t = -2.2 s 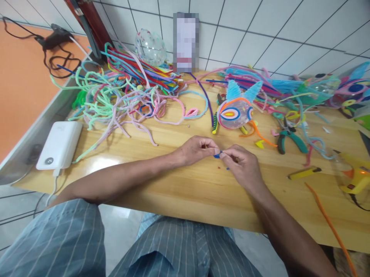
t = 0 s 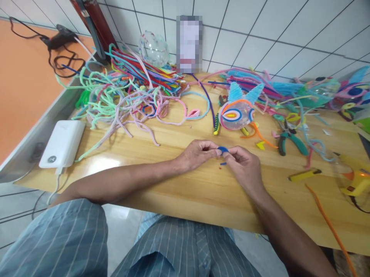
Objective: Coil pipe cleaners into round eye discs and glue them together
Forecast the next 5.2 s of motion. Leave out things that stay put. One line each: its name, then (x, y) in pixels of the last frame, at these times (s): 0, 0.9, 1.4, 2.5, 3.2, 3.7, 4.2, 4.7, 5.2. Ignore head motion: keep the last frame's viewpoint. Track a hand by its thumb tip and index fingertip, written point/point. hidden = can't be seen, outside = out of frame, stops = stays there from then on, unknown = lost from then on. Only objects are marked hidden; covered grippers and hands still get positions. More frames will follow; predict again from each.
right hand: (225, 154)/(223, 158) (223, 151)/(222, 149) (221, 153)/(221, 150) (224, 152)/(222, 150) (223, 152)/(223, 154) (220, 153)/(221, 153) (222, 155)/(222, 158) (221, 153)/(221, 154) (222, 153)/(220, 154)

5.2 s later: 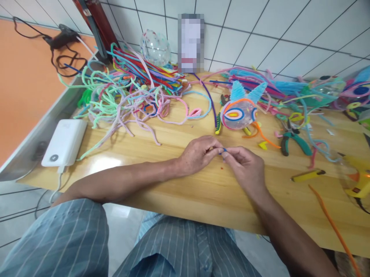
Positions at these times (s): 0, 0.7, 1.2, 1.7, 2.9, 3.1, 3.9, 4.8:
left hand: (222, 149)/(220, 153) (221, 149)/(221, 153) (222, 148)/(221, 150) (222, 148)/(219, 152) (224, 152)/(222, 154) (222, 143)/(216, 144) (223, 148)/(217, 145) (225, 151)/(223, 148)
right hand: (223, 153)/(222, 153) (222, 153)/(222, 154) (222, 152)/(223, 153) (220, 155)/(221, 154) (223, 153)/(225, 156) (221, 154)/(227, 147) (224, 151)/(228, 146) (224, 153)/(227, 149)

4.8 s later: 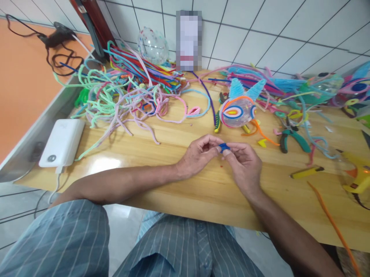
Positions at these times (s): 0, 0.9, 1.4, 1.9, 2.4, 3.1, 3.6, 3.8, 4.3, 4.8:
left hand: (224, 149)/(223, 146) (216, 152)/(217, 152) (218, 147)/(221, 149) (225, 147)/(220, 144) (225, 153)/(225, 147) (225, 154)/(227, 148) (225, 156)/(225, 149) (225, 152)/(223, 146) (223, 154)/(229, 148) (222, 154)/(228, 149)

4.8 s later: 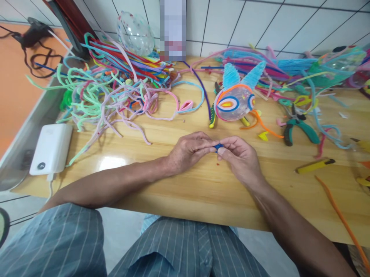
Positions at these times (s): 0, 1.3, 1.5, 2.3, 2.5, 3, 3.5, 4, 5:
left hand: (216, 152)/(223, 146) (214, 144)/(213, 148) (214, 148)/(215, 151) (217, 145)/(214, 148) (218, 144)/(211, 149) (219, 146)/(216, 150) (217, 146)/(212, 150) (217, 148)/(210, 151) (219, 153)/(214, 156)
right hand: (217, 149)/(219, 144) (218, 151)/(218, 146) (218, 151)/(218, 146) (219, 148)/(222, 144) (218, 150)/(219, 145) (220, 147)/(224, 143) (220, 147)/(222, 142) (223, 144)/(221, 142) (222, 144)/(224, 148)

